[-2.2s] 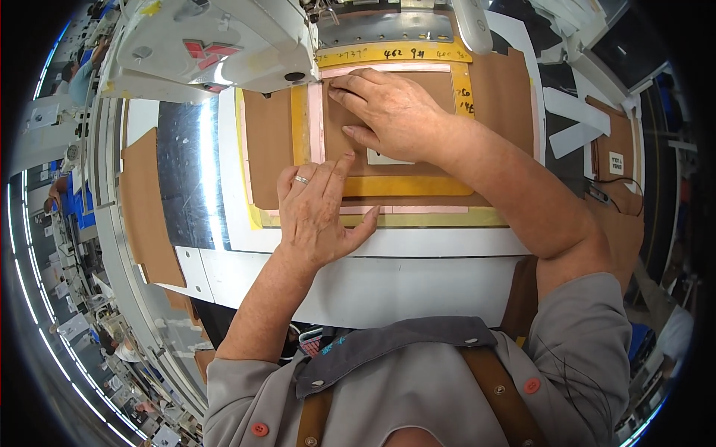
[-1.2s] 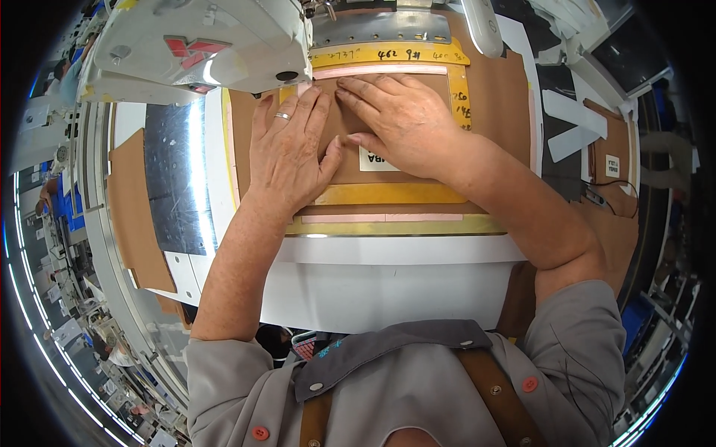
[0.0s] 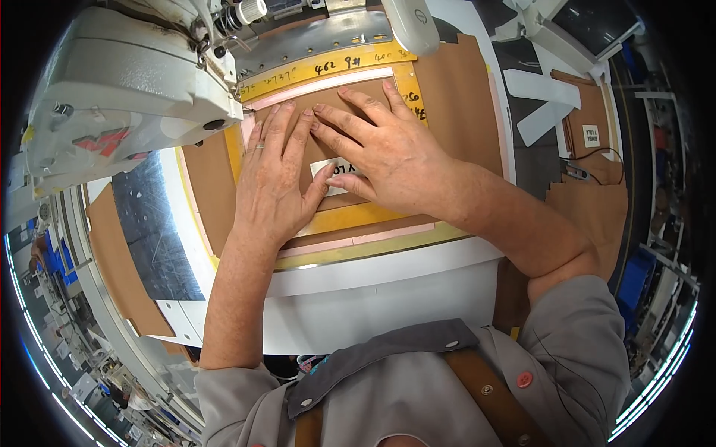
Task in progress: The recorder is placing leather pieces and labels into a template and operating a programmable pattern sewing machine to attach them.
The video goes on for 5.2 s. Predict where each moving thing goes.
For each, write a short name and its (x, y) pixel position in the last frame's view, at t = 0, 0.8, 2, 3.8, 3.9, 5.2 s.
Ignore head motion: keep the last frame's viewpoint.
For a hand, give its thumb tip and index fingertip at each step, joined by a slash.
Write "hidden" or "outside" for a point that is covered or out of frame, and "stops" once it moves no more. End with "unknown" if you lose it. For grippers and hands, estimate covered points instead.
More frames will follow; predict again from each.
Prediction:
brown leather panel with labelled pocket: (338, 156) (338, 155) (336, 155) (328, 155) (328, 156) (284, 166)
left hand: (321, 165)/(307, 111) (354, 157)/(350, 101) (338, 162)/(312, 112) (306, 164)/(278, 124) (304, 165)/(276, 124) (282, 170)/(255, 123)
right hand: (328, 178)/(318, 121) (362, 163)/(366, 111) (351, 175)/(349, 115) (347, 169)/(334, 106) (346, 169)/(332, 106) (306, 169)/(295, 112)

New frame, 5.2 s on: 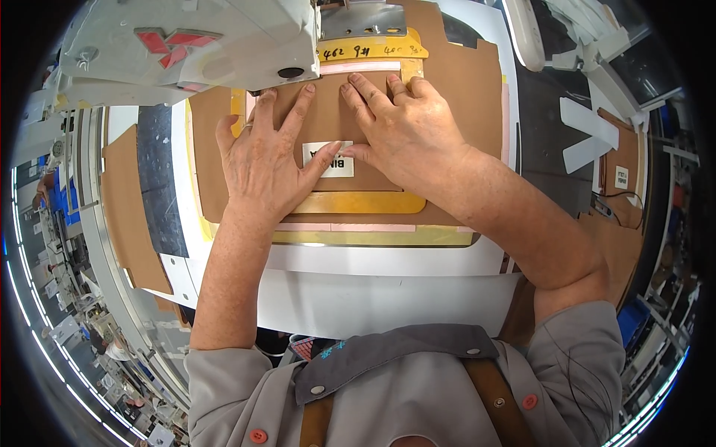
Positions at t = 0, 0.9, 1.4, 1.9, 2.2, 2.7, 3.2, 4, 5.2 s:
brown leather panel with labelled pocket: (333, 139) (307, 139) (293, 140) (288, 141) (288, 140) (291, 136) (291, 135) (286, 126) (289, 93)
left hand: (330, 143)/(312, 89) (308, 139)/(296, 86) (325, 144)/(326, 102) (318, 145)/(320, 100) (318, 144)/(321, 100) (319, 143)/(322, 94) (323, 143)/(320, 95) (320, 133)/(320, 88) (301, 96)/(286, 76)
right hand: (355, 147)/(356, 88) (349, 138)/(358, 90) (342, 140)/(342, 93) (349, 146)/(340, 97) (348, 151)/(340, 99) (338, 215)/(336, 179) (346, 223)/(337, 191) (344, 212)/(335, 176) (340, 171)/(335, 131)

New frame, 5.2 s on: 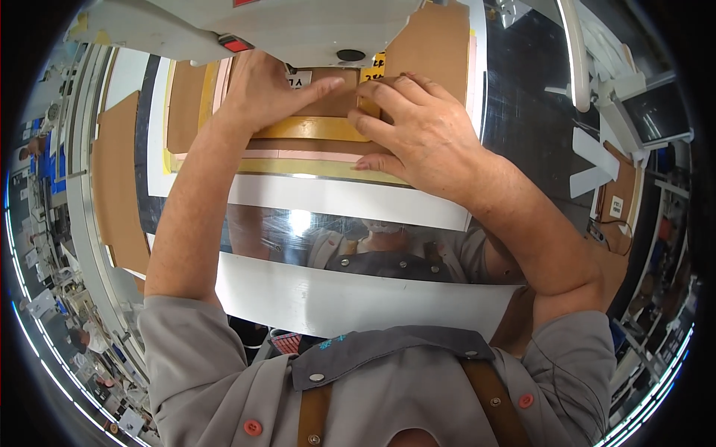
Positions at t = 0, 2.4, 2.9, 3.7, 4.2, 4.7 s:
brown leather panel with labelled pocket: (308, 80) (326, 34) (326, 34) (418, 40) (425, 41) (439, 188)

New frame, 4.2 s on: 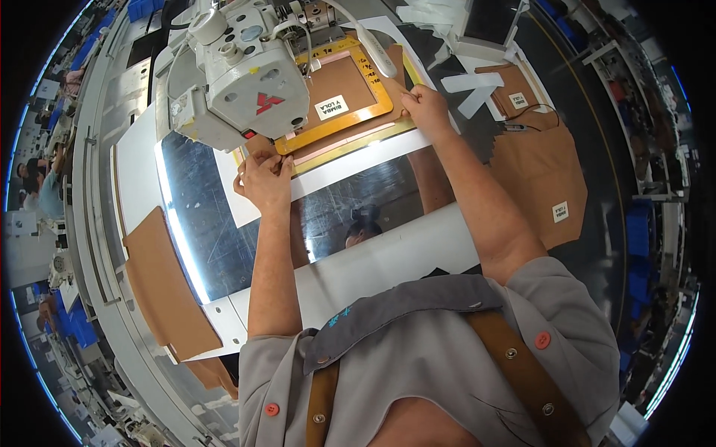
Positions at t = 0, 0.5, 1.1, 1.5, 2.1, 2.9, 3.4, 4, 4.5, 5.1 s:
brown leather panel with labelled pocket: (329, 96) (383, 171) (548, 194) (539, 179) stops
white backing strip: (477, 99) (477, 99) (477, 99) (477, 99) (475, 102) (393, 190) (362, 168) (338, 145) (343, 138) (337, 130)
left hand: (289, 161)/(276, 159) (324, 253)/(322, 256) (520, 262)/(531, 249) (438, 259)/(437, 249) (369, 297)/(363, 291) (385, 195)/(385, 196) (328, 183)/(329, 187) (343, 186)/(323, 164) (352, 186)/(313, 151) (351, 180)/(312, 141)
right hand: (400, 99)/(409, 108) (460, 167)/(472, 174) (598, 204)/(604, 197) (572, 198)/(574, 190) (468, 113)/(470, 114) (394, 195)/(390, 177) (393, 159)/(399, 158) (375, 134)/(387, 131) (378, 135)/(388, 128) (362, 190)/(351, 149)

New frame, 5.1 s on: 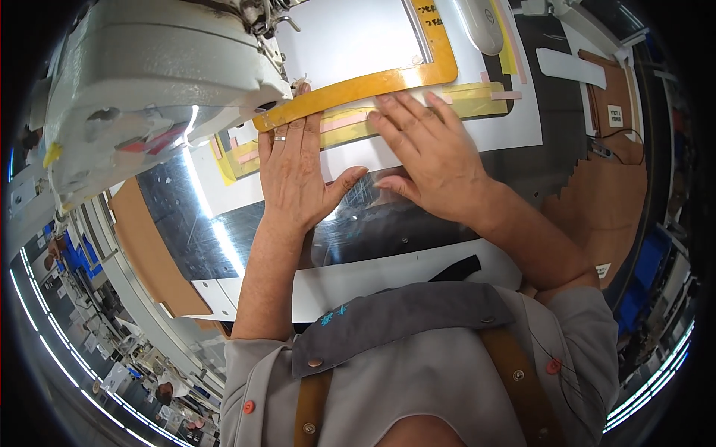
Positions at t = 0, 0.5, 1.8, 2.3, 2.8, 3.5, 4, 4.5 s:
plain brown leather panel: (151, 251) (151, 251) (151, 251) (151, 251) (151, 251) (155, 249) (152, 251) (395, 426)
left hand: (369, 167)/(315, 97) (356, 173)/(302, 110) (360, 137)/(298, 90) (267, 178)/(223, 161) (207, 289)/(207, 287) (191, 271)/(188, 271) (148, 279)/(149, 276) (433, 407)/(445, 401)
right hand: (383, 184)/(376, 123) (381, 165)/(387, 94) (408, 120)/(425, 58) (401, 110)/(418, 59) (461, 140)/(460, 99) (408, 190)/(400, 148) (393, 208)/(378, 176) (411, 215)/(360, 229)

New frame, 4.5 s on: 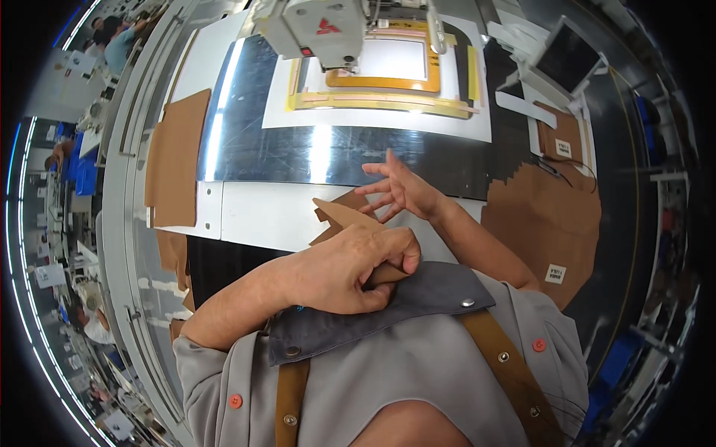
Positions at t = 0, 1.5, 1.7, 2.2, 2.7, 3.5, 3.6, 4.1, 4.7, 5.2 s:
plain brown leather panel: (356, 229) (388, 152) (392, 158) (394, 165) (395, 160) (392, 143) (392, 136) (398, 99) (398, 82) (379, 77)
left hand: (385, 290)/(401, 268) (309, 198)/(320, 180) (321, 216)/(332, 195) (310, 132)/(293, 119) (310, 143)/(302, 140) (305, 117)/(298, 121) (305, 110)/(298, 114) (291, 75)/(288, 67) (275, 82)/(273, 71) (336, 123)/(318, 92)
right hand: (399, 146)/(359, 172) (478, 206)/(474, 197) (472, 218)/(466, 210) (464, 128)/(478, 110) (460, 138)/(476, 122) (465, 122)/(475, 125) (462, 111)/(473, 114) (460, 57)/(470, 60) (469, 53)/(476, 45) (461, 126)/(472, 99)

